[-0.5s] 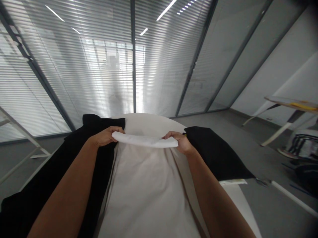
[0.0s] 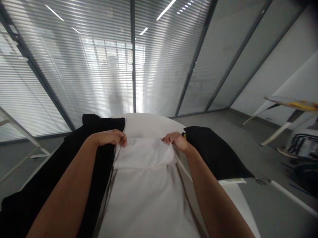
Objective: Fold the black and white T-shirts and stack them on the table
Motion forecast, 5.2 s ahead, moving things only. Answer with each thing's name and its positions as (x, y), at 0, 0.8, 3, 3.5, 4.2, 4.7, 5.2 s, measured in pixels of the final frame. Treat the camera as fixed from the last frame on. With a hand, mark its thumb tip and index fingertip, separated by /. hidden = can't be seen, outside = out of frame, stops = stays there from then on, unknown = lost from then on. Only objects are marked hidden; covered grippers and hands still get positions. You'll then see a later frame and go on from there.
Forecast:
white T-shirt: (146, 185) (145, 186) (147, 196) (146, 163) (145, 160) (142, 172) (143, 173)
left hand: (119, 145)/(125, 146) (142, 142)/(140, 136) (128, 145)/(128, 142) (124, 129)/(125, 125) (117, 137)/(116, 132) (110, 157)/(112, 160) (114, 154)/(120, 153)
right hand: (171, 141)/(170, 143) (150, 142)/(151, 136) (168, 144)/(167, 144) (174, 134)/(175, 130) (177, 141)/(174, 136) (173, 155)/(174, 157) (168, 148)/(167, 148)

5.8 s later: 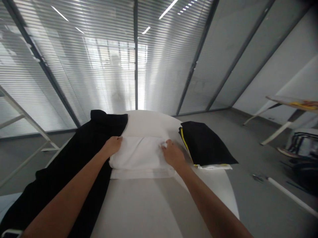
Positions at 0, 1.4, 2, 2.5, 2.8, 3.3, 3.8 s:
white T-shirt: (142, 157) (143, 159) (144, 159) (144, 159) (144, 159) (148, 167) (150, 173)
left hand: (123, 137)/(121, 145) (116, 137)/(116, 141) (138, 162)/(137, 148) (134, 166)/(134, 152) (136, 169)/(135, 152) (133, 177)/(136, 155) (127, 168)/(134, 158)
right hand: (163, 147)/(164, 143) (170, 144)/(167, 141) (154, 158)/(153, 147) (162, 160)/(167, 158) (156, 144)/(157, 137) (155, 156)/(161, 147) (165, 157)/(167, 160)

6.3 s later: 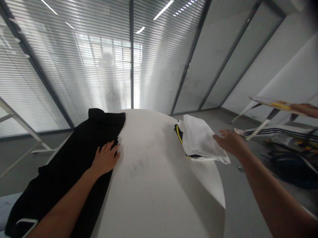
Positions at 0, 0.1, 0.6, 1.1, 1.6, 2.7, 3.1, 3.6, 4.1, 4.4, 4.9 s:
black T-shirt with pink lettering: (77, 167) (77, 167) (77, 167) (77, 167) (77, 167) (103, 172) (104, 170) (106, 171) (104, 171) (109, 173) (111, 173)
left hand: (119, 152)/(119, 145) (119, 153)/(119, 145) (119, 152)/(119, 145) (119, 152)/(119, 145) (118, 152)/(119, 145) (129, 140)/(128, 136) (100, 148)/(99, 149) (127, 142)/(124, 133) (120, 147)/(120, 150) (137, 138)/(135, 127) (144, 146)/(146, 142)
right hand: (209, 132)/(214, 130) (198, 127)/(202, 125) (179, 123)/(182, 120) (186, 117)/(186, 119) (174, 134)/(174, 127) (153, 152)/(150, 149) (147, 157)/(145, 153) (147, 158)/(144, 154) (149, 159)/(144, 155) (150, 155)/(146, 151) (150, 158)/(148, 147)

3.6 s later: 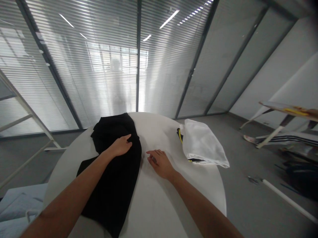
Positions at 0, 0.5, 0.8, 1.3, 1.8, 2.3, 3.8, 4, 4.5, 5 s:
black T-shirt with pink lettering: (112, 169) (110, 168) (115, 168) (116, 169) (117, 165) (120, 164) (128, 167) (132, 169) (126, 170) (127, 165)
left hand: (131, 142)/(128, 135) (125, 146)/(124, 150) (140, 139)/(139, 129) (147, 146)/(149, 144) (125, 152)/(123, 156) (125, 156)/(127, 154) (118, 159)/(116, 153) (119, 159)/(117, 156) (125, 153)/(122, 152) (126, 152)/(123, 150)
right hand: (150, 158)/(146, 154) (151, 159)/(146, 156) (152, 156)/(148, 152) (152, 159)/(151, 149) (165, 152)/(161, 151) (150, 166)/(144, 154) (164, 161)/(159, 159) (169, 164)/(168, 168) (133, 142)/(130, 137) (143, 128)/(142, 128)

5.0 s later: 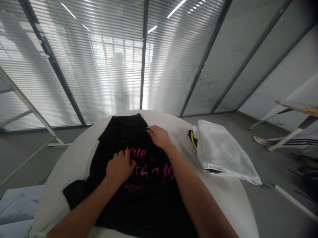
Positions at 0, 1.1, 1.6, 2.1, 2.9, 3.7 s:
black T-shirt with pink lettering: (133, 175) (139, 171) (139, 171) (139, 170) (143, 170) (142, 170)
left hand: (132, 159)/(129, 155) (132, 136)/(128, 136) (111, 131)/(110, 130) (87, 132)/(82, 132) (132, 143)/(134, 139) (132, 143)/(134, 139)
right hand: (151, 130)/(150, 130) (151, 139)/(150, 134) (149, 140)/(146, 135) (165, 134)/(164, 132) (196, 125)/(196, 121) (175, 132)/(177, 126)

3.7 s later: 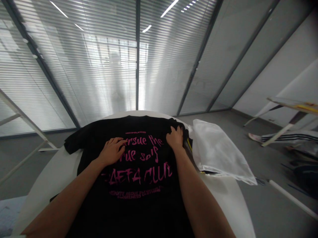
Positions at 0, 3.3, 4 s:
left hand: (124, 146)/(127, 141) (58, 120)/(57, 113) unknown

